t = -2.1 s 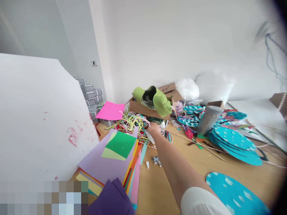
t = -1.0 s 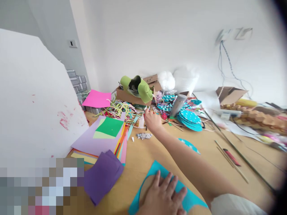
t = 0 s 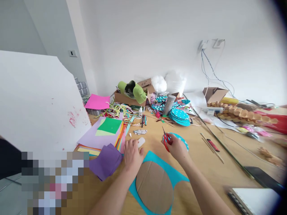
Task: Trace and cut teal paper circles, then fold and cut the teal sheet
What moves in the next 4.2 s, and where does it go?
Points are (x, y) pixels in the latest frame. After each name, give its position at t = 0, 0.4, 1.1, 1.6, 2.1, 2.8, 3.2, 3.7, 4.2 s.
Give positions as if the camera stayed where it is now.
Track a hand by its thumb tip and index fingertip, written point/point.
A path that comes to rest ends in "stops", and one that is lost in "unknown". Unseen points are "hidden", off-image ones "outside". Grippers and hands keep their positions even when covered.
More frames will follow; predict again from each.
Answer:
red-handled scissors: (167, 139) (170, 155) (176, 156) stops
glue bottle with yellow label: (140, 142) (140, 143) (156, 150) (157, 152) (156, 152) (163, 153) (162, 151) (162, 153) (163, 139)
left hand: (141, 149)/(140, 145) (135, 149)/(137, 144) (153, 150)/(146, 137) (160, 157)/(160, 150) (155, 151)/(157, 155) (149, 146)/(153, 148) (149, 147)/(153, 150) (147, 147)/(152, 151) (150, 150)/(153, 154)
right hand: (164, 139)/(165, 135) (171, 152)/(169, 149) (158, 157)/(156, 152) (158, 161)/(152, 156) (160, 159)/(151, 157) (167, 155)/(157, 151) (166, 153)/(157, 148) (167, 155)/(157, 147) (165, 140)/(159, 136)

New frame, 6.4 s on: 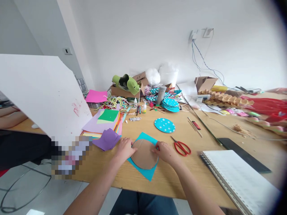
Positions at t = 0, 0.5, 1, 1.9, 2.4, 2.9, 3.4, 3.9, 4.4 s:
teal sheet with cardboard circle: (144, 154) (143, 159) (139, 187) (147, 131) (148, 130) (151, 132) (148, 130) (146, 137) (145, 143)
left hand: (136, 149)/(133, 146) (131, 149)/(132, 148) (121, 188)/(124, 200) (142, 135)/(143, 132) (143, 131)/(143, 131) (140, 132)/(140, 132) (140, 132)/(140, 129) (138, 129)/(138, 131) (142, 130)/(141, 128)
right hand: (155, 149)/(156, 148) (155, 154)/(153, 151) (147, 167)/(142, 164) (155, 134)/(154, 132) (159, 130)/(157, 128) (163, 129)/(160, 132) (155, 134)/(154, 132) (155, 130)/(153, 136) (152, 133)/(150, 137)

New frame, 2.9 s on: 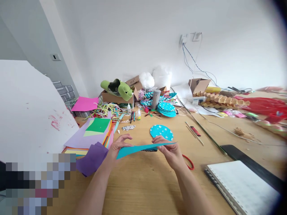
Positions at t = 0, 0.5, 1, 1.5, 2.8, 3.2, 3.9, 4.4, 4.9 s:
teal sheet with cardboard circle: (143, 148) (140, 146) (137, 155) (136, 163) (138, 155) (139, 155) (140, 150) (147, 168) (148, 172)
left hand: (131, 148)/(132, 147) (130, 149)/(130, 144) (129, 144)/(128, 146) (132, 146)/(133, 142) (137, 153)/(139, 151) (136, 153)/(138, 152) (136, 151)/(140, 150) (127, 144)/(125, 142) (80, 172)/(93, 166)
right hand: (158, 146)/(154, 148) (149, 151)/(147, 147) (148, 146)/(147, 152) (145, 149)/(143, 153) (148, 143)/(148, 141) (149, 142)/(149, 141) (150, 143)/(156, 146) (150, 150)/(150, 151) (152, 144)/(156, 145)

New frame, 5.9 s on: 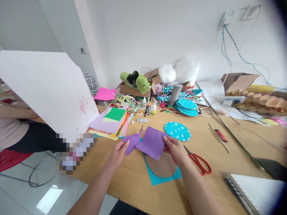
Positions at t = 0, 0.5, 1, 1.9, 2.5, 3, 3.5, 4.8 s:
folded purple paper: (119, 136) (122, 135) (110, 114) (108, 120) (108, 120) (108, 120) hidden hidden
purple paper sheet: (152, 142) (156, 142) (156, 141) (170, 135) (153, 143) (126, 125) (109, 120) (109, 119)
purple paper sheet: hidden hidden hidden hidden (141, 143) (124, 132) hidden hidden
right hand: (162, 136)/(160, 141) (164, 136)/(163, 140) (166, 135)/(164, 139) (180, 131)/(177, 132) (161, 136)/(164, 142) (171, 132)/(171, 132) (176, 135)/(175, 137) (163, 146)/(174, 149)

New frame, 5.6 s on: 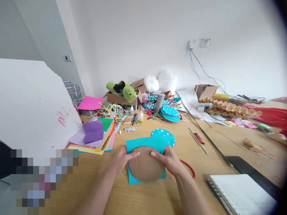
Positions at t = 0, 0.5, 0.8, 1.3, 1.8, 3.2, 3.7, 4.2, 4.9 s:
teal sheet with cardboard circle: (146, 164) (142, 157) (138, 150) (139, 144) (138, 139) (137, 138) (134, 152) (138, 145) (138, 155)
left hand: (140, 152)/(143, 150) (137, 153)/(138, 152) (133, 147)/(135, 146) (135, 146)/(136, 143) (134, 146)/(135, 142) (120, 139)/(128, 132) (130, 147)/(129, 139) (132, 147)/(131, 149) (133, 151)/(131, 154)
right hand: (152, 155)/(153, 154) (152, 149)/(150, 150) (150, 150)/(147, 151) (149, 148)/(148, 145) (146, 148)/(144, 149) (151, 145)/(148, 144) (159, 143)/(150, 144) (153, 148)/(151, 146) (151, 152)/(150, 153)

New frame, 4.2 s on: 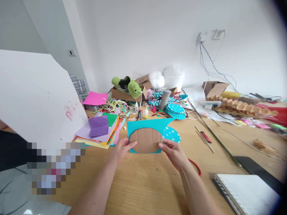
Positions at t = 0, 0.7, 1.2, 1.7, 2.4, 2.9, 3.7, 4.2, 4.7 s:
teal sheet with cardboard circle: (146, 140) (146, 151) (136, 160) (130, 162) (130, 160) (129, 160) (133, 164) (137, 153) (142, 147)
left hand: (138, 142)/(137, 145) (139, 147)/(137, 150) (135, 145)/(135, 147) (129, 146)/(125, 145) (127, 146)/(124, 139) (127, 146)/(125, 138) (128, 146)/(127, 143) (129, 138)/(127, 139) (135, 140)/(138, 138)
right hand: (160, 144)/(157, 142) (157, 148)/(156, 149) (148, 153)/(151, 162) (178, 145)/(173, 141) (175, 146)/(168, 143) (175, 143)/(174, 141) (174, 143)/(173, 140) (171, 134)/(171, 133) (151, 146)/(146, 142)

